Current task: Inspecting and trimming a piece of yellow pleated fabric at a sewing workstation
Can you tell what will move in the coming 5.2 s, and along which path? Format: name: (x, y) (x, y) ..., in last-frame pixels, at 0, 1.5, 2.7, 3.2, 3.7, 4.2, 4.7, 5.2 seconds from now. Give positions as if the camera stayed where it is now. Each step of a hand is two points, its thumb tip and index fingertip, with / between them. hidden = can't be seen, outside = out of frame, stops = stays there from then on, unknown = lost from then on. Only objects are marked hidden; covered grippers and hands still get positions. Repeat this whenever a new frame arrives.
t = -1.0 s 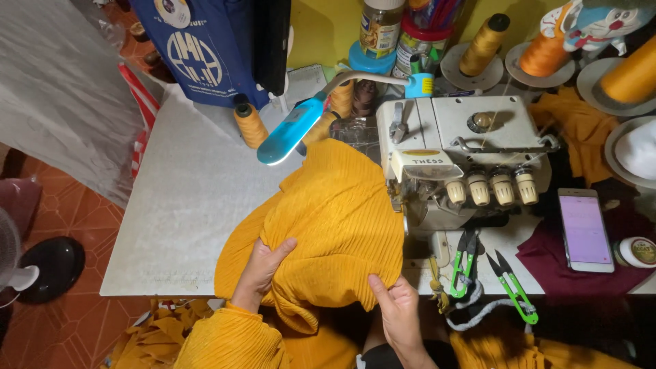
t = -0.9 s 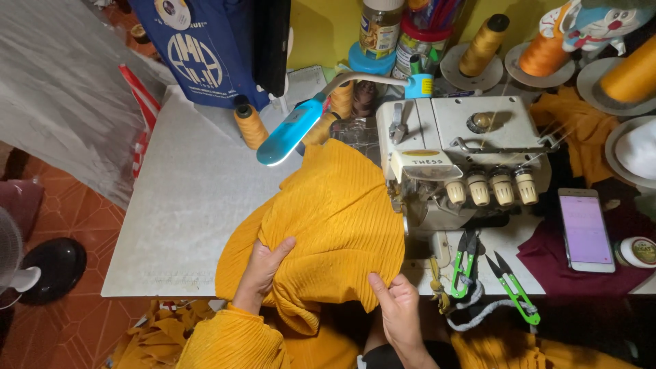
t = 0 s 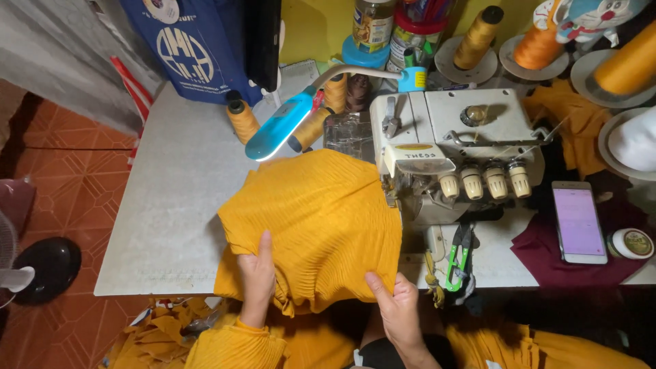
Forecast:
yellow pleated fabric: (318, 231) (305, 243) (329, 236) (329, 236) (328, 231) (326, 233) (324, 229) (321, 221)
left hand: (266, 235)/(248, 218) (210, 295)/(199, 317) (322, 306)/(308, 295) (311, 278)/(313, 282) (309, 263)/(310, 273) (310, 261)/(315, 248) (301, 228)/(304, 210) (286, 208)/(284, 191)

